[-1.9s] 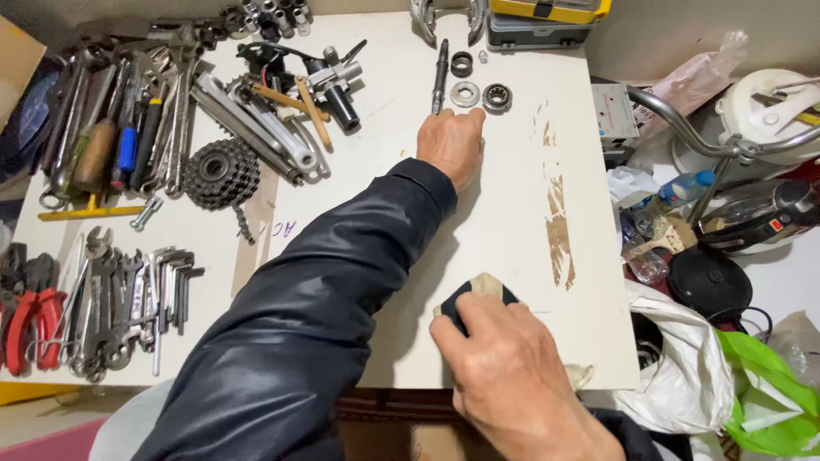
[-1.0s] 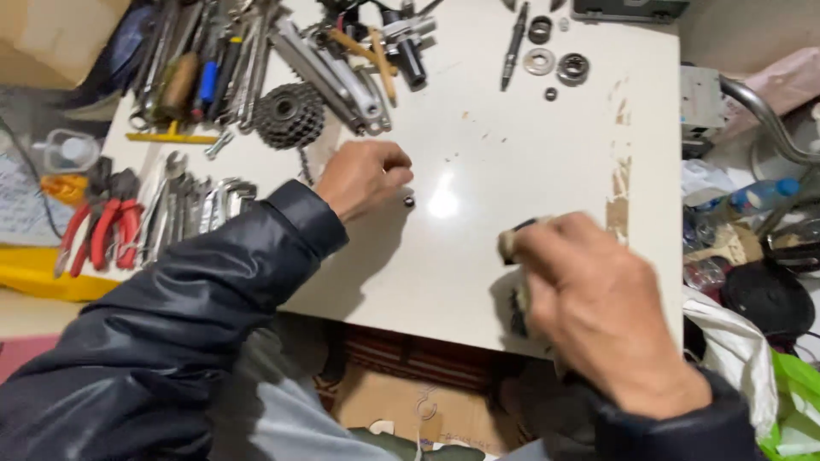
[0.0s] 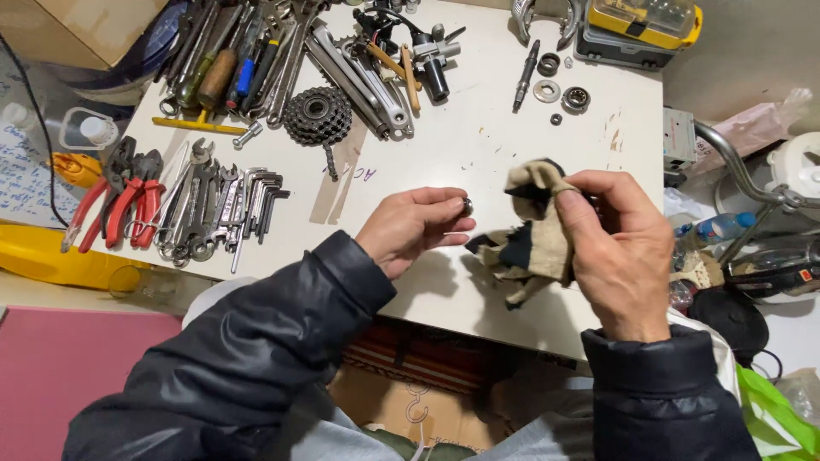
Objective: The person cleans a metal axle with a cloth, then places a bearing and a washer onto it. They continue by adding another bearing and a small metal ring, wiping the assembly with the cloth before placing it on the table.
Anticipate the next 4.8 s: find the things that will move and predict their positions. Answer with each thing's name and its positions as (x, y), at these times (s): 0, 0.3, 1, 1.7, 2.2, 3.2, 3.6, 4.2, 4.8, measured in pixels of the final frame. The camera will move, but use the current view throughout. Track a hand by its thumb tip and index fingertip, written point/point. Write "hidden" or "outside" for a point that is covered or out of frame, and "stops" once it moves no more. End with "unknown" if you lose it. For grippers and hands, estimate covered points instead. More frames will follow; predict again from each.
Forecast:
black and beige cloth: (529, 237) (469, 231) (465, 239) (461, 228) (473, 230) (476, 228) (471, 201) (480, 210) (468, 216)
left hand: (460, 206)/(465, 198) (469, 215)/(475, 197) (469, 230)/(475, 206) (447, 213)/(460, 163) (468, 204)/(471, 169) (476, 196)/(463, 165) (473, 192)/(478, 177) (473, 186)/(462, 162) (476, 198)/(473, 184)
right hand: (565, 191)/(562, 184) (482, 225)/(480, 207) (483, 226)/(485, 201) (475, 211)/(479, 196) (489, 201)/(498, 194) (506, 200)/(510, 187) (473, 199)/(487, 182) (527, 183)/(532, 170) (484, 192)/(496, 174)

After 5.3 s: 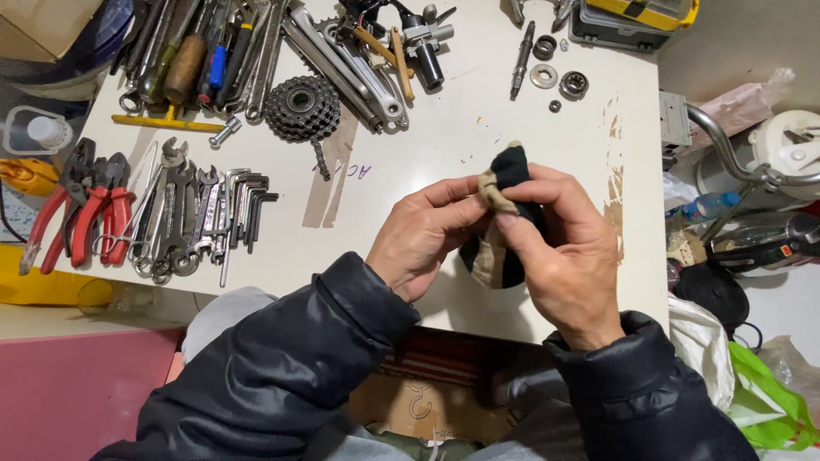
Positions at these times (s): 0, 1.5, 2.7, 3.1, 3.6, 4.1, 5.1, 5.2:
black and beige cloth: (498, 224) (517, 261) (512, 232) stops
dark metal axle: (521, 60) (521, 60) (507, 41) (472, 88) (408, 133) (412, 128) (422, 75) (424, 67)
left hand: (492, 195)/(492, 183) (476, 251)/(474, 251) (454, 198)/(444, 185) (433, 130)/(436, 140) (443, 140)/(449, 153) (441, 146)/(445, 151) (440, 154)/(455, 156) (442, 153)/(458, 154)
right hand: (501, 212)/(512, 189) (513, 196)/(524, 193) (512, 83)/(522, 96) (502, 117)/(492, 130) (454, 210)/(452, 213) (448, 259)/(450, 249) (557, 90)/(561, 94) (561, 66)/(569, 68)

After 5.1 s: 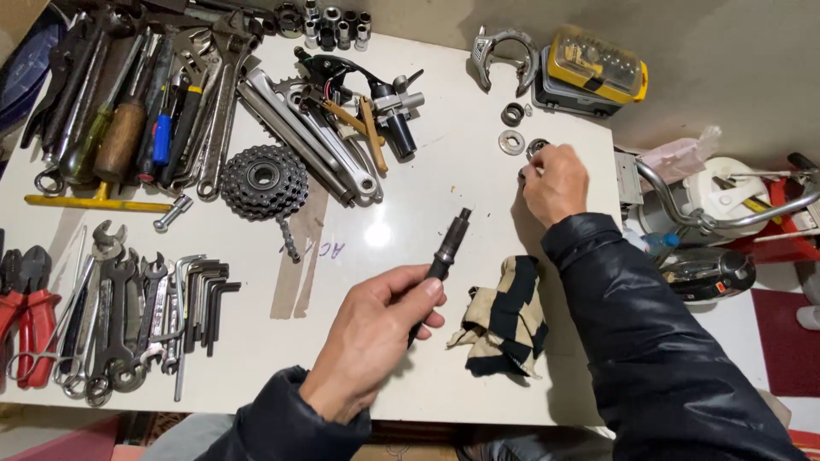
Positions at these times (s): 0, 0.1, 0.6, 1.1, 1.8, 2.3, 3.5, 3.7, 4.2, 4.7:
dark metal axle: (438, 269) (442, 265) (426, 246) (412, 272) (398, 296) (399, 286) (393, 267) (387, 264) (389, 272) (392, 287)
dark bearing ring: (512, 114) (512, 114) (509, 109) (484, 156) (440, 258) (438, 260) (445, 261) (441, 259) (441, 264) (446, 272)
flat silver washer: (511, 142) (511, 142) (511, 142) (511, 142) (511, 142) (511, 142) (500, 145) (495, 144) (460, 220) (490, 237)
left hand: (437, 286)/(449, 277) (440, 287)/(452, 275) (431, 283)/(443, 270) (432, 283)/(445, 273) (421, 279)/(432, 270) (413, 261)/(427, 247) (430, 282)/(433, 242) (426, 279)/(432, 242) (432, 281)/(433, 248) (434, 284)/(439, 261)
right hand: (530, 165)/(533, 168) (533, 143)/(541, 144) (497, 116)/(507, 104) (495, 148)/(491, 152) (447, 267)/(448, 220) (488, 235)/(464, 173) (499, 160)/(501, 140) (490, 157)/(499, 136) (478, 242)/(438, 208) (511, 254)/(462, 214)

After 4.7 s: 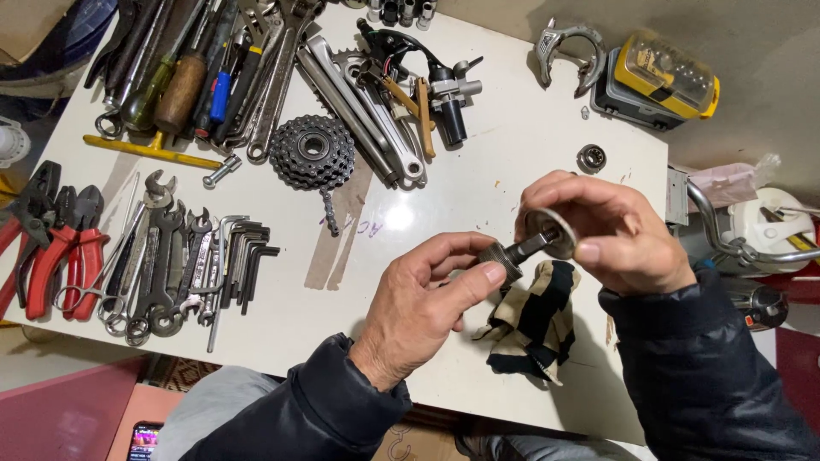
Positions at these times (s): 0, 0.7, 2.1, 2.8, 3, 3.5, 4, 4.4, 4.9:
dark metal axle: (484, 268) (484, 265) (481, 261) (482, 274) (485, 278) (484, 308) (499, 329) (502, 349) (504, 347)
small dark nut: (573, 194) (573, 194) (577, 194) (580, 212) (576, 251) (565, 294) (580, 318) (592, 345) (590, 339)
dark bearing ring: (501, 262) (494, 261) (489, 257) (487, 266) (492, 272) (496, 299) (510, 320) (517, 342) (521, 340)
flat silver washer: (551, 233) (504, 257) (498, 257) (495, 262) (500, 269) (506, 292) (519, 311) (529, 332) (535, 333)
left hand: (496, 272)/(498, 250) (492, 266)/(496, 229) (508, 262)/(502, 235) (516, 279)/(506, 247) (519, 290)/(506, 250) (526, 320)/(510, 269) (538, 349)/(523, 297) (560, 381)/(529, 311) (559, 384)/(531, 306)
right hand: (585, 253)/(533, 206) (522, 286)/(510, 213) (574, 191)/(577, 190) (581, 212)/(577, 201) (583, 258)/(574, 234) (570, 295)/(557, 269) (587, 312)/(576, 291) (593, 338)/(589, 313) (598, 334)/(586, 315)

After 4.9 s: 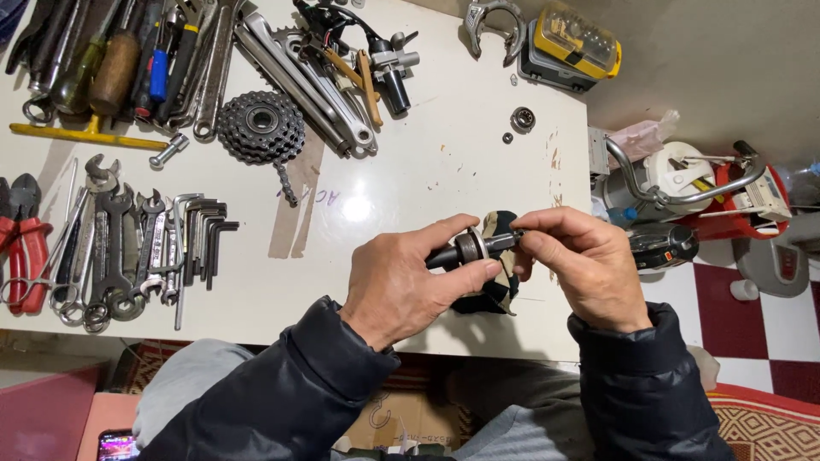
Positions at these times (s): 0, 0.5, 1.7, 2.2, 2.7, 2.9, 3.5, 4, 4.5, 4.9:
right hand: (529, 240)/(519, 228) (523, 248)/(517, 230) (521, 228)/(502, 239) (530, 223)/(508, 240) (518, 230)/(494, 247) (519, 243)/(503, 214) (519, 239)/(505, 230) (523, 235)/(507, 225) (522, 228)/(508, 248) (529, 248)/(515, 227)

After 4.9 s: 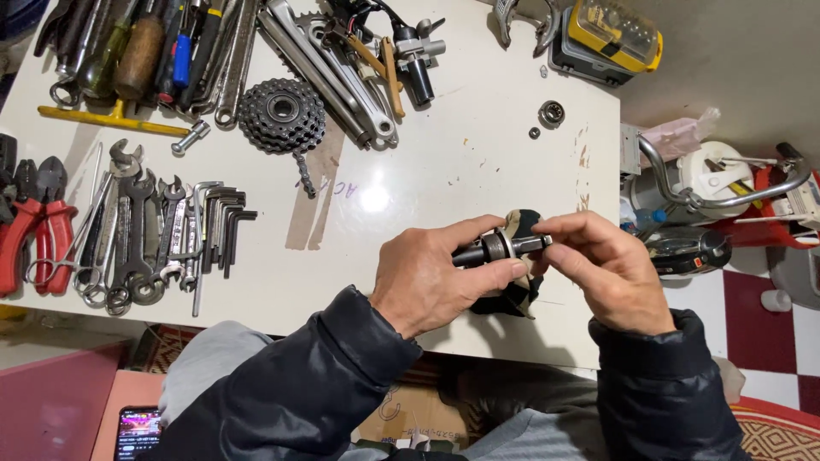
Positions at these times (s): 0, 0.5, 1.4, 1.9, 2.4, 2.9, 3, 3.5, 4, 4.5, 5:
dark metal axle: (475, 252) (474, 251) (477, 254) (476, 255) (470, 222) (478, 223) (489, 222) (501, 252) (454, 219) (456, 197) (459, 209)
small dark nut: (546, 241) (537, 237) (540, 240) (536, 240) (506, 168) hidden hidden hidden hidden hidden hidden
dark bearing ring: (493, 247) (489, 245) (493, 250) (490, 250) (479, 208) (427, 210) (443, 212) hidden hidden hidden hidden
flat silver washer: (505, 245) (501, 243) (504, 247) (503, 247) (486, 194) (420, 203) (435, 208) hidden hidden hidden hidden
left hand: (522, 271)/(501, 221) (518, 271)/(497, 217) (514, 272)/(505, 225) (517, 272)/(505, 223) (475, 222)/(479, 200) (467, 209)/(455, 215) (466, 202)/(406, 219) (490, 259)/(481, 259) (452, 224)/(455, 225) (448, 200)/(450, 205) (456, 211)/(458, 213)
right hand: (554, 252)/(540, 229) (547, 236)/(523, 227) (556, 217)/(519, 251) (537, 246)/(525, 233) (517, 229)/(499, 217) (519, 230)/(502, 220) (536, 226)/(515, 220) (546, 222)/(522, 229) (554, 145)/(549, 140) (537, 102)/(566, 94) (535, 118)/(559, 103)

